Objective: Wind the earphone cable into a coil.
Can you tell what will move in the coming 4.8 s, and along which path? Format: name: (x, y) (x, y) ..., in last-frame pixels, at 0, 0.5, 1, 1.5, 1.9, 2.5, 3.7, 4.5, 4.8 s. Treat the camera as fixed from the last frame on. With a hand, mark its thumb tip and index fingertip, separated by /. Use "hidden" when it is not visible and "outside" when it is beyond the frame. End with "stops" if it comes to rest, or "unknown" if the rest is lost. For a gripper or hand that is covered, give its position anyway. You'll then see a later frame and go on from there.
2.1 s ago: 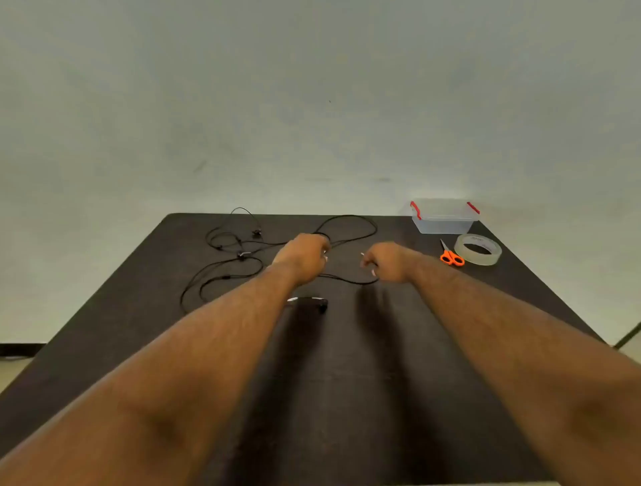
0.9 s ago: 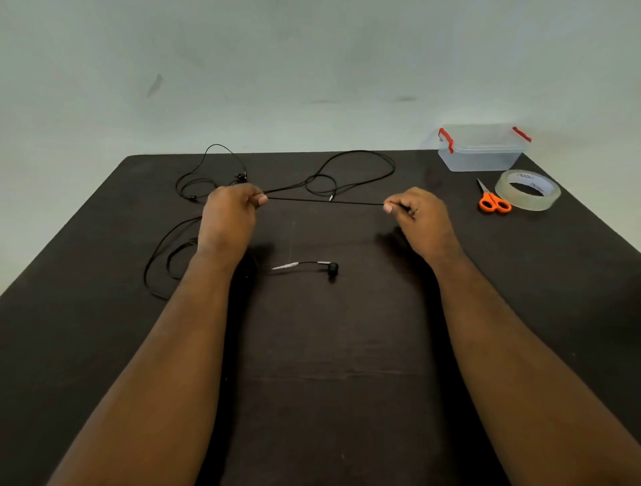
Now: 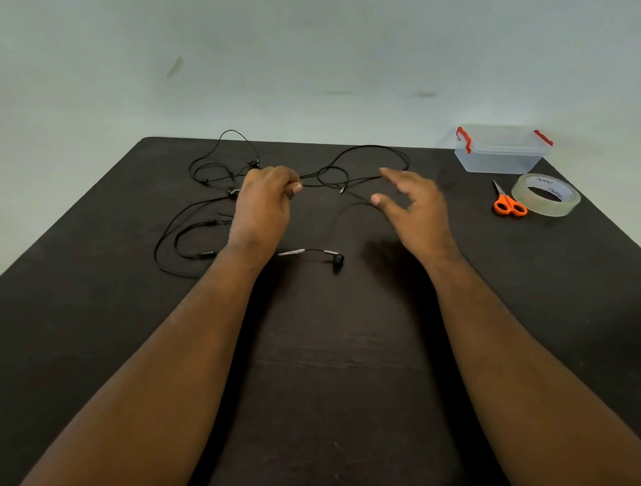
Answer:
black wired earphones with silver accents: (280, 215) (288, 227) (284, 193) (304, 195) (312, 198) (316, 193) (320, 202) (303, 192) (308, 198)
left hand: (290, 180)/(293, 184) (326, 205)/(321, 210) (251, 189)/(257, 201) (289, 188)/(291, 193) (301, 192)/(300, 195) (290, 189)/(291, 196) (309, 205)/(310, 202) (280, 185)/(279, 184) (301, 197)/(298, 191)
right hand: (372, 196)/(381, 171) (345, 211)/(343, 209) (422, 188)/(423, 185) (378, 194)/(384, 161) (386, 179)/(379, 166) (374, 186)/(370, 184) (341, 197)/(341, 194) (328, 214)/(345, 151) (305, 197)/(306, 192)

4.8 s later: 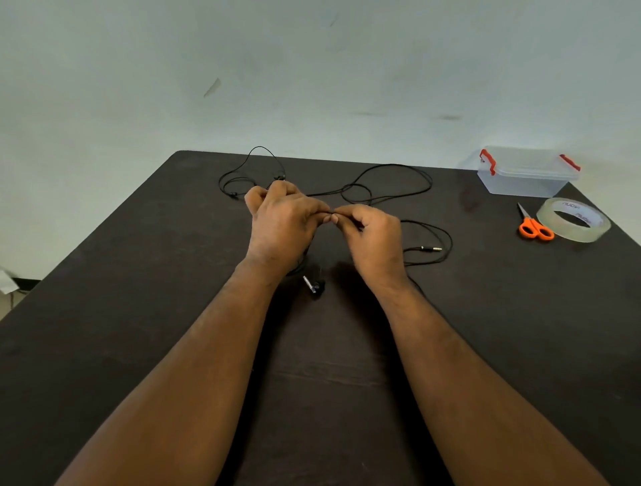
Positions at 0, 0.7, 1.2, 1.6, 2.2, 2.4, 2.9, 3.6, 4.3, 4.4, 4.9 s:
black wired earphones with silver accents: (335, 215) (344, 200) (335, 212) (334, 212) (343, 199) (341, 198) (328, 204) (336, 206) (331, 218) stops
left hand: (328, 215)/(326, 209) (296, 197)/(295, 195) (323, 215)/(323, 217) (319, 217)/(319, 214) (296, 205)/(298, 203) (290, 196)/(296, 197) (330, 212)/(324, 171) (325, 205)/(325, 200) (286, 213)/(292, 203) (280, 217)/(286, 209) (267, 213)/(268, 206)
right hand: (333, 215)/(334, 210) (399, 197)/(395, 192) (330, 221)/(331, 199) (344, 210)/(346, 205) (385, 198)/(385, 191) (383, 197)/(384, 190) (329, 214)/(338, 176) (346, 210)/(347, 204) (368, 224)/(368, 211) (372, 224)/(374, 212) (383, 220)/(381, 214)

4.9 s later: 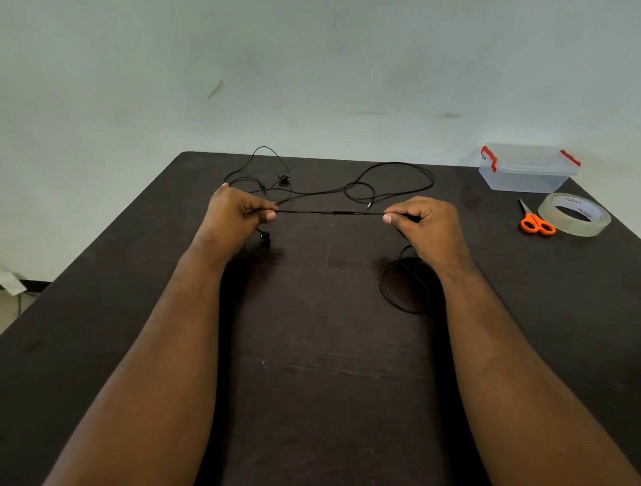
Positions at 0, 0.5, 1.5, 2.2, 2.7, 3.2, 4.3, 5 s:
black wired earphones with silver accents: (339, 212) (338, 199) (329, 208) (352, 221) (332, 212) (328, 206) (328, 202) (333, 200)
left hand: (273, 211)/(274, 204) (269, 193)/(276, 188) (256, 200)/(260, 195) (349, 224)/(356, 208) (299, 204)/(301, 202) (268, 196)/(272, 191) (267, 195)/(272, 184) (280, 191)/(285, 193)
right hand: (387, 216)/(385, 210) (389, 206)/(387, 199) (376, 213)/(375, 208) (353, 222)/(352, 219) (357, 223)/(355, 218) (372, 214)/(371, 213) (380, 207)/(379, 212) (384, 204)/(382, 203)

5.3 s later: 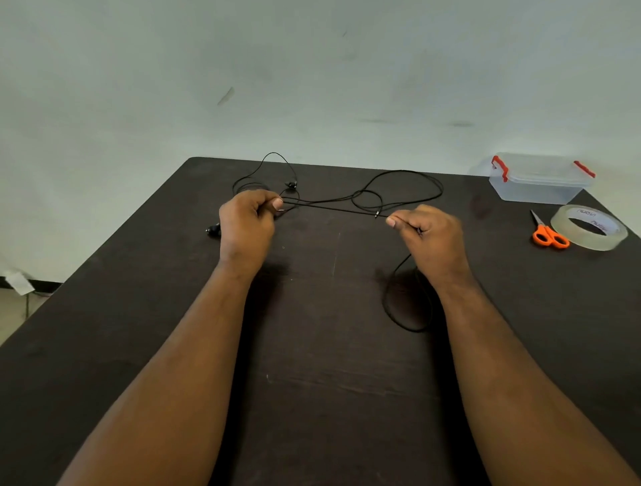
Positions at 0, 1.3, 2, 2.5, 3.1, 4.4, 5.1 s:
black wired earphones with silver accents: (335, 209) (325, 213) (345, 224) (305, 222) (275, 223) (310, 216) (346, 229)
left hand: (275, 199)/(283, 202) (255, 202)/(264, 195) (341, 220)/(342, 225) (264, 215)/(269, 208) (339, 221)/(342, 222) (311, 213)/(312, 216) (335, 213)/(340, 214)
right hand: (391, 216)/(390, 219) (388, 218)/(388, 221) (356, 226)/(356, 231) (379, 226)/(383, 237) (355, 229)/(353, 230) (373, 189)/(363, 173) (349, 253)/(337, 249)

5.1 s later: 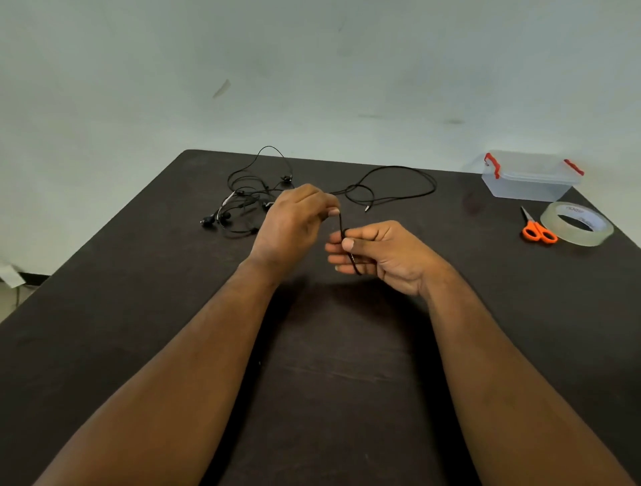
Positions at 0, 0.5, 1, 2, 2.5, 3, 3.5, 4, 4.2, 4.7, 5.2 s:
black wired earphones with silver accents: (340, 220) (358, 229) (331, 233) (345, 246) (377, 210) (344, 248) (375, 209) (347, 219) (336, 221) (371, 212) (363, 211)
left hand: (329, 204)/(334, 205) (355, 238)/(355, 234) (334, 208)/(331, 210) (332, 207)/(333, 209) (359, 240)/(367, 237) (341, 214)/(339, 206) (354, 230)/(363, 225) (331, 226)/(328, 222) (329, 213)/(329, 212) (349, 224)/(348, 239) (334, 225)/(335, 222)
right hand: (343, 244)/(331, 240) (385, 196)/(379, 182) (329, 251)/(315, 249) (341, 230)/(326, 231) (397, 189)/(387, 175) (339, 237)/(328, 238) (387, 189)/(374, 178) (346, 227)/(338, 227) (332, 230)/(321, 234) (386, 195)/(370, 178) (361, 215)/(355, 201)

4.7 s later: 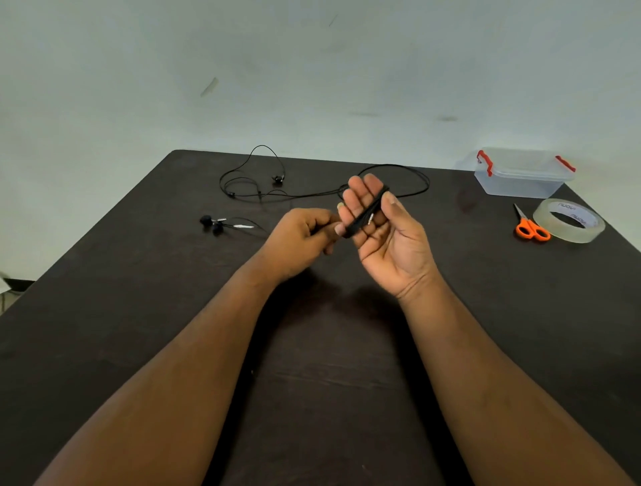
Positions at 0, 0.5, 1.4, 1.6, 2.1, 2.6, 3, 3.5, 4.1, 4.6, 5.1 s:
black wired earphones with silver accents: (365, 213) (356, 211) (353, 239) (360, 224) (351, 217) (334, 229) (343, 234) (335, 242) (336, 233) (338, 228) (341, 237)
left hand: (342, 226)/(342, 241) (327, 227)/(327, 224) (336, 219)/(345, 221) (337, 227)/(344, 237) (341, 238)/(336, 236) (327, 231)/(331, 224) (341, 220)/(347, 215) (332, 218)/(326, 222) (314, 222)/(324, 209) (322, 223)/(335, 198) (347, 233)/(350, 204)
right hand: (379, 196)/(363, 179) (354, 216)/(348, 202) (356, 222)/(328, 224) (369, 201)/(346, 205) (342, 214)/(338, 218) (330, 236)/(329, 251) (339, 229)/(332, 244) (339, 226)/(329, 227) (343, 223)/(335, 220) (346, 221)/(337, 210) (348, 220)/(339, 208)

